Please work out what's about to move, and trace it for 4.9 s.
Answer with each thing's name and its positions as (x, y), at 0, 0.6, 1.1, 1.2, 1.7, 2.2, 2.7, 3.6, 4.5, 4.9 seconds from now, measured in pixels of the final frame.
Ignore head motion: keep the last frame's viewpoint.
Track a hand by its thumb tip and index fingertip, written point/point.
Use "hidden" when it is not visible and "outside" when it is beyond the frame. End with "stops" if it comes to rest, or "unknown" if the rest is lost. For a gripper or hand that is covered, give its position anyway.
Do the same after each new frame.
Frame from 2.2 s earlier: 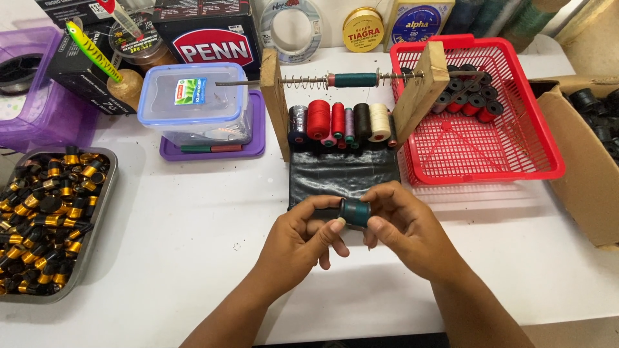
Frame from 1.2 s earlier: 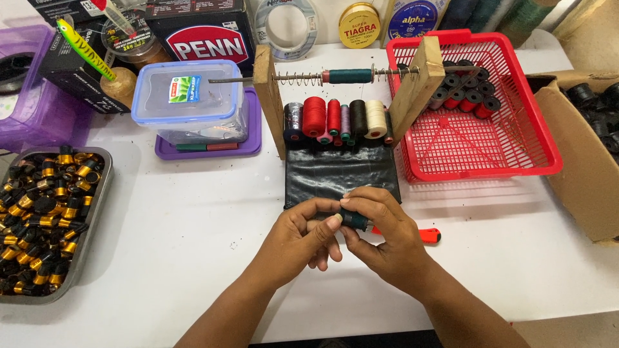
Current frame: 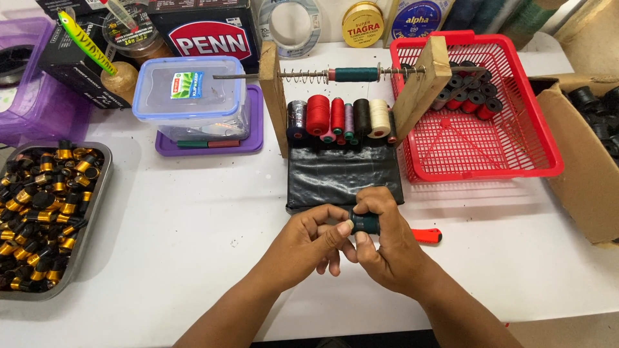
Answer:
black cap wrapped in teal thread: (364, 223) (364, 224) (361, 223) (361, 223) (362, 221) (364, 222) (358, 211) (356, 212) (357, 226) (361, 230)
left hand: (349, 224)/(357, 227) (351, 225)/(356, 234) (347, 224)/(353, 225) (347, 225)/(352, 226) (350, 228)/(353, 227) (355, 237)/(353, 220) (348, 231)/(343, 209) (345, 225)/(344, 219) (342, 240)/(347, 214) (347, 244)/(347, 222)
right hand: (360, 233)/(359, 210) (363, 235)/(361, 214) (353, 234)/(352, 209) (354, 235)/(351, 210) (362, 236)/(353, 206) (357, 239)/(354, 210) (356, 228)/(356, 197) (356, 229)/(355, 211) (362, 249)/(354, 217) (356, 245)/(357, 224)

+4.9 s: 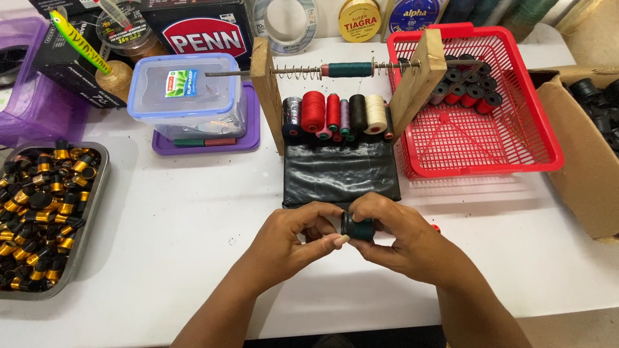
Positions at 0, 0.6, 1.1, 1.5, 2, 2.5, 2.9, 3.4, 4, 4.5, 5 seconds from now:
black cap wrapped in teal thread: (358, 227) (351, 208) (347, 205) (344, 202) (347, 197) (338, 203) (342, 203) (357, 193) (365, 191) (394, 176) (387, 171)
left hand: (344, 241)/(344, 219) (341, 223)/(332, 197) (343, 221)/(330, 200) (338, 219)/(334, 216) (321, 205)/(319, 176) (333, 212)/(327, 189) (338, 216)/(330, 187) (344, 217)/(344, 206) (325, 186)/(365, 168) (363, 190)/(376, 191) (366, 200)/(374, 170)
right hand: (353, 243)/(354, 221) (356, 219)/(348, 194) (360, 217)/(348, 187) (351, 222)/(349, 182) (358, 216)/(356, 181) (352, 219)/(348, 191) (354, 219)/(350, 191) (371, 207)/(368, 182) (368, 214)/(382, 185) (399, 197)/(413, 170) (396, 181)/(385, 160)

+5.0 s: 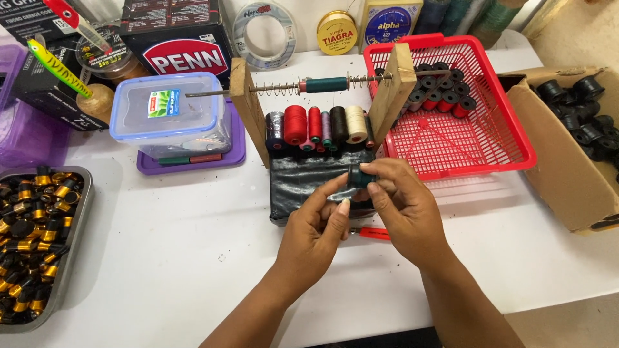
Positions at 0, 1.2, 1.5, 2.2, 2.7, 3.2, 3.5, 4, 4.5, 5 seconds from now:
left hand: (343, 206)/(350, 176) (353, 221)/(349, 172) (355, 220)/(351, 174) (354, 219)/(351, 172) (353, 218)/(351, 173) (349, 217)/(349, 173) (348, 216)/(348, 174) (353, 220)/(351, 170) (359, 228)/(351, 169) (357, 227)/(353, 167)
right hand: (371, 186)/(360, 166) (357, 196)/(358, 167) (359, 194)/(358, 168) (357, 196)/(358, 167) (372, 184)/(368, 150) (354, 196)/(360, 166) (365, 189)/(362, 162) (367, 192)/(367, 165) (368, 190)/(368, 161) (362, 193)/(369, 164)

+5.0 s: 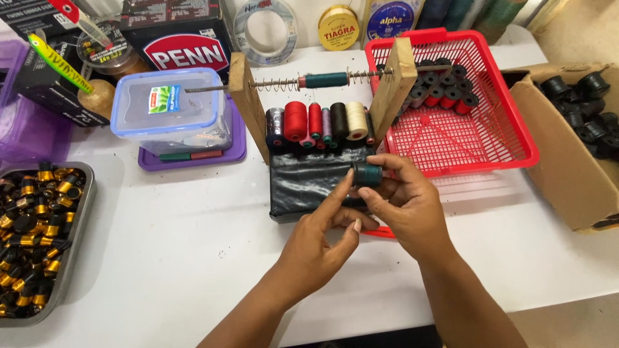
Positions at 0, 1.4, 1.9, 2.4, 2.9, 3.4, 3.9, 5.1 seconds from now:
black cap wrapped in teal thread: (367, 175) (359, 176) (361, 177) (363, 178) (384, 167) (382, 178) (346, 245) (364, 181)
left hand: (358, 228)/(354, 168) (353, 222)/(346, 167) (354, 222)/(348, 170) (355, 223)/(350, 171) (350, 215)/(351, 180) (345, 212)/(353, 188) (291, 172)/(305, 148) (324, 224)/(327, 213)
right hand: (364, 194)/(370, 164) (366, 195)/(357, 163) (366, 194)/(359, 166) (365, 194)/(361, 166) (392, 175)/(391, 157) (395, 183)/(388, 168) (360, 253)/(349, 230) (368, 199)/(375, 173)

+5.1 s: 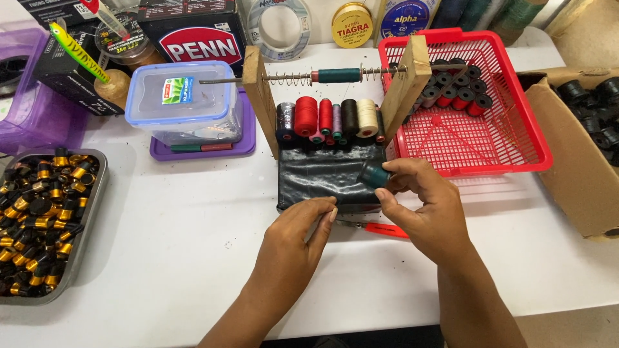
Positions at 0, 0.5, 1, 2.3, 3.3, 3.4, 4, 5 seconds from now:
black cap wrapped in teal thread: (375, 176) (378, 182) (360, 237) (372, 180) (367, 211) (362, 232) (349, 220) (370, 189)
left hand: (332, 217)/(336, 207) (340, 214)/(348, 209) (334, 197)/(341, 189) (320, 221)/(320, 226) (332, 215)/(338, 197) (325, 206)/(334, 183) (294, 190)/(292, 190) (315, 249)/(315, 246)
right hand: (378, 195)/(387, 169) (389, 195)/(391, 176) (376, 247)/(365, 220) (377, 201)/(384, 175) (383, 227)/(380, 201) (378, 245)/(370, 218) (358, 239)/(357, 215) (377, 209)/(384, 181)

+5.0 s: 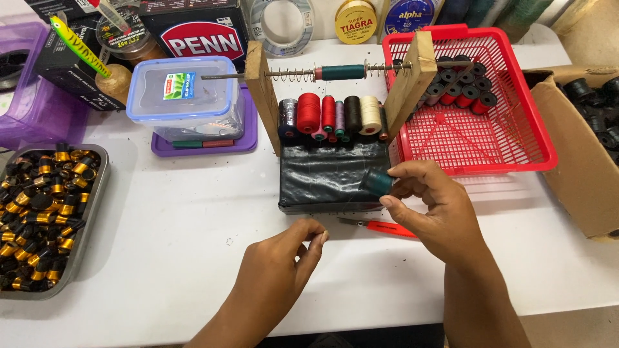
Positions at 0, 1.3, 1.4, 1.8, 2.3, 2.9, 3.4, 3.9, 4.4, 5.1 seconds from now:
black cap wrapped in teal thread: (377, 183) (375, 236) (370, 244) (360, 243) (362, 195) (369, 187) (374, 183) (382, 178) (386, 175) (394, 186)
left hand: (321, 242)/(321, 239) (328, 175)/(336, 154) (326, 163)/(331, 139) (314, 152)/(316, 149) (307, 217)/(311, 213) (301, 240)/(303, 236) (288, 239)/(294, 232) (308, 245)/(310, 249) (328, 247)/(328, 215) (332, 242)/(334, 210)
right hand: (384, 203)/(391, 175) (394, 248)/(383, 221) (388, 254)/(378, 229) (373, 259)/(368, 232) (367, 218)/(373, 190) (373, 207)/(381, 182) (378, 205)/(380, 180) (383, 200)/(395, 175) (392, 196)/(397, 170) (406, 195)/(405, 176)

